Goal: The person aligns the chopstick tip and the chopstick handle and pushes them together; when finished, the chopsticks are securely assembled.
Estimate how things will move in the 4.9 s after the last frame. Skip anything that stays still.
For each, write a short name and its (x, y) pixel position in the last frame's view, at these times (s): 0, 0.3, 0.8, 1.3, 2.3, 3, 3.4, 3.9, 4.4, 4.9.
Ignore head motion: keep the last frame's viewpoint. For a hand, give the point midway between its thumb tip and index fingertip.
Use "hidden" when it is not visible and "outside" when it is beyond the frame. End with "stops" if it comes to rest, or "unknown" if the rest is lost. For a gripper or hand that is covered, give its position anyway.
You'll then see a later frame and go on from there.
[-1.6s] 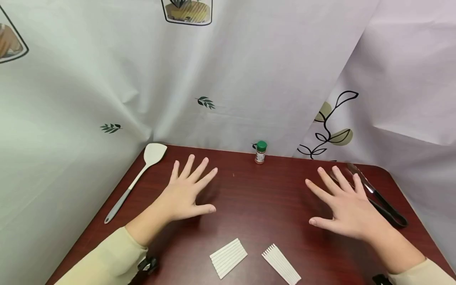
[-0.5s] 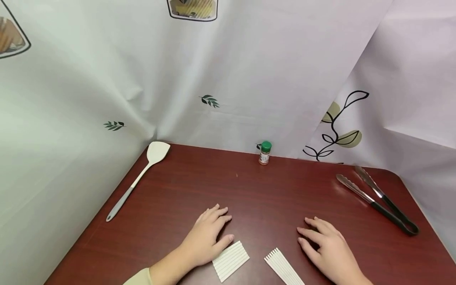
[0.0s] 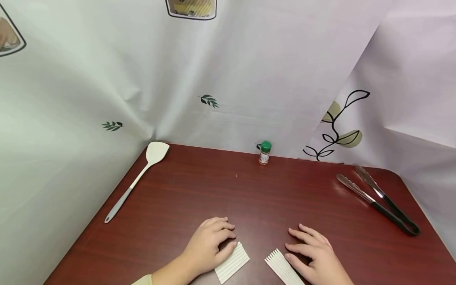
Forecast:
white chopstick handle: (228, 249) (228, 249) (228, 249) (228, 247) (227, 236) (236, 250) (238, 252) (245, 267) (250, 273) (250, 274)
white chopstick tip: (291, 266) (291, 266) (291, 266) (288, 263) (294, 254) (287, 254) (282, 267) (276, 276) (274, 278) (271, 278)
left hand: (231, 244) (233, 249) (235, 253) (235, 255) (235, 241) (243, 254) (244, 258) (251, 274) (252, 279) (253, 281)
right hand: (283, 257) (281, 262) (279, 267) (282, 268) (281, 256) (275, 258) (268, 269) (264, 278) (265, 284) (262, 284)

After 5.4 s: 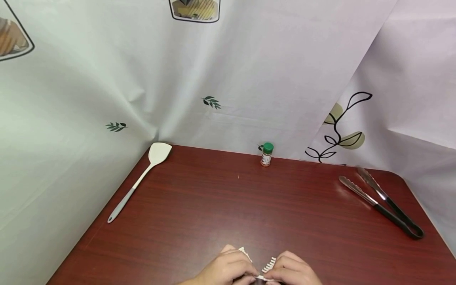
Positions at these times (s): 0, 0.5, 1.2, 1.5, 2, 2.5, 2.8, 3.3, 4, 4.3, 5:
white chopstick handle: (252, 276) (251, 276) (252, 275) (252, 275) (252, 270) (253, 243) (246, 234) (227, 217) (221, 217) (218, 213) (215, 209)
white chopstick tip: (274, 281) (276, 278) (278, 278) (278, 278) (279, 275) (282, 240) (269, 218) (237, 191) (226, 193) (223, 191) (219, 187)
left hand: (254, 282) (254, 282) (254, 280) (254, 280) (255, 278) (240, 252) (237, 248) (222, 230) (217, 227) (214, 222) (212, 217)
right hand: outside (263, 284) (263, 284) (263, 284) (262, 279) (276, 245) (266, 219) (234, 186) (218, 189) (214, 190) (212, 186)

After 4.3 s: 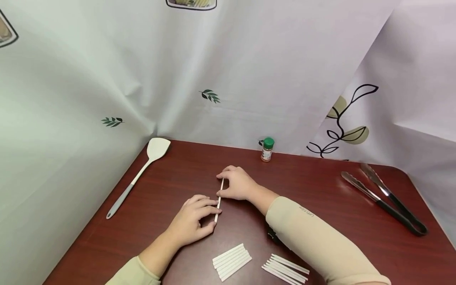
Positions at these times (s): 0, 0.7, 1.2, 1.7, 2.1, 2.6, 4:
left hand: (213, 219) (211, 214) (211, 212) (214, 218) (219, 225) (231, 240) (236, 254)
right hand: (213, 187) (211, 183) (215, 178) (248, 185) (277, 197) (287, 222) (272, 266)

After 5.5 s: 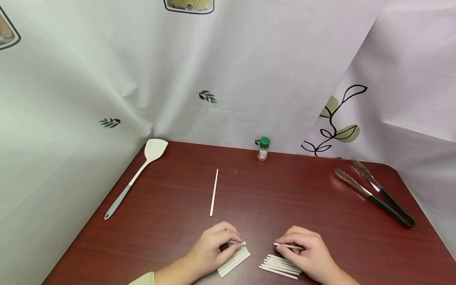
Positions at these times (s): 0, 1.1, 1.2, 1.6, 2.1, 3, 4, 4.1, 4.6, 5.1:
white chopstick handle: (234, 242) (243, 257) (244, 259) (246, 264) (247, 264) (250, 261) (249, 262) (249, 262) (253, 255) (251, 242)
white chopstick tip: (289, 246) (278, 263) (278, 264) (273, 270) (274, 270) (277, 265) (276, 266) (276, 265) (282, 254) (279, 236)
left hand: (238, 248) (247, 264) (248, 266) (249, 272) (250, 272) (250, 266) (250, 268) (250, 267) (248, 260) (236, 253)
right hand: (275, 252) (265, 269) (265, 270) (262, 277) (261, 277) (264, 271) (262, 274) (262, 273) (268, 262) (278, 243)

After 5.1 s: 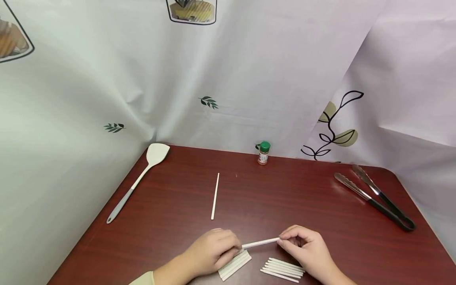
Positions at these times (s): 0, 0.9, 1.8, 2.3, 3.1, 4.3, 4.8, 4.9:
white chopstick handle: (252, 245) (248, 231) (238, 222) (237, 224) (232, 215) (225, 207) stops
white chopstick tip: (280, 238) (278, 220) (256, 201) (247, 201) (237, 193) (228, 186) stops
left hand: (237, 255) (234, 243) (233, 237) (234, 238) (230, 229) (219, 216) stops
right hand: (279, 245) (278, 221) (257, 198) (242, 203) (232, 194) (223, 186) stops

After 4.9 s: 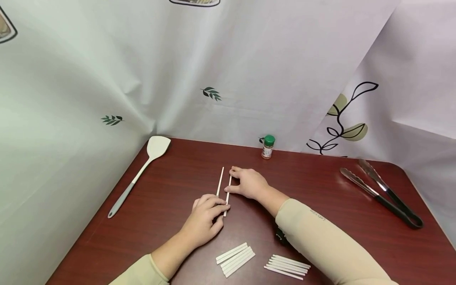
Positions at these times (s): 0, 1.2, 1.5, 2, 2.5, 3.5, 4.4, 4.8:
white chopstick handle: (232, 250) (232, 250) (232, 250) (232, 250) (235, 249) (232, 244) (236, 245) (241, 248)
white chopstick tip: (291, 260) (291, 260) (291, 260) (291, 260) (288, 260) (289, 257) (288, 251) (284, 260)
left hand: (222, 214) (228, 222) (234, 234) (242, 249) (242, 252) (240, 249) (242, 246) (245, 253)
right hand: (224, 182) (285, 201) (283, 222) (271, 256) (270, 264) (273, 264) (275, 256) (269, 265)

